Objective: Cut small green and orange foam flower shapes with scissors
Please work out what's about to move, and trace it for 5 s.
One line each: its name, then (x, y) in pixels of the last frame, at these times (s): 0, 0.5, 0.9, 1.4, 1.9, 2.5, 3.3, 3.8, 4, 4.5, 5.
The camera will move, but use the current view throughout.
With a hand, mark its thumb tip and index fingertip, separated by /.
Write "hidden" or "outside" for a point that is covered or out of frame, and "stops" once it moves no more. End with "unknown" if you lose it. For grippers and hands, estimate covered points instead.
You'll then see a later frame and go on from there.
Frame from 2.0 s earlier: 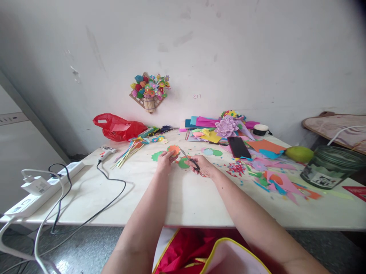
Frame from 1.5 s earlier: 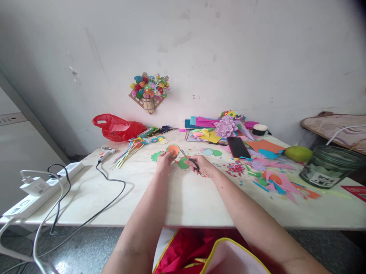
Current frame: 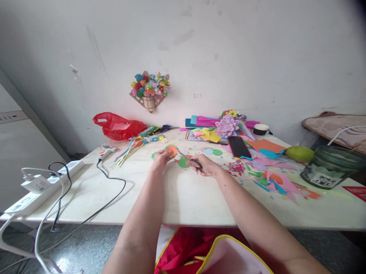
right hand: (186, 165)/(191, 166) (187, 165)/(192, 167) (188, 165)/(192, 167) (186, 163)/(189, 165) (188, 164)/(190, 166) (186, 160)/(189, 163) (183, 160)/(185, 161) (181, 160)/(184, 161) (180, 161)/(183, 162) stops

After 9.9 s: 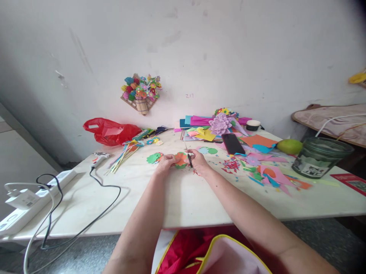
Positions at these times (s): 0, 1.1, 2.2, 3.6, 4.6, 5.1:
right hand: (183, 160)/(185, 153) (180, 161)/(180, 164) (180, 160)/(180, 164) (180, 162)/(181, 164) (180, 165)/(183, 166) (180, 164)/(182, 163)

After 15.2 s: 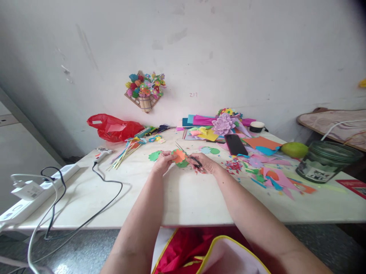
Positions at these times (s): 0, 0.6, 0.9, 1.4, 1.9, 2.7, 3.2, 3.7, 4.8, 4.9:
orange and green foam flower stack: (178, 156) (178, 156) (178, 156) (177, 155) (184, 161) (182, 159) (180, 155) (173, 149) stops
left hand: (178, 157)/(169, 160) (178, 157)/(169, 160) (177, 157)/(169, 160) (176, 156)/(168, 159) (183, 162)/(178, 163) (183, 159)/(179, 161) (181, 156)/(175, 159) (173, 149)/(169, 153) (176, 149)/(172, 153) (176, 150)/(172, 154)
right hand: (185, 160)/(190, 164) (185, 160)/(189, 164) (185, 160)/(188, 164) (185, 162)/(188, 164) (187, 158)/(190, 152) (187, 160)/(188, 153) (186, 158)/(189, 153) (185, 157)/(186, 162) stops

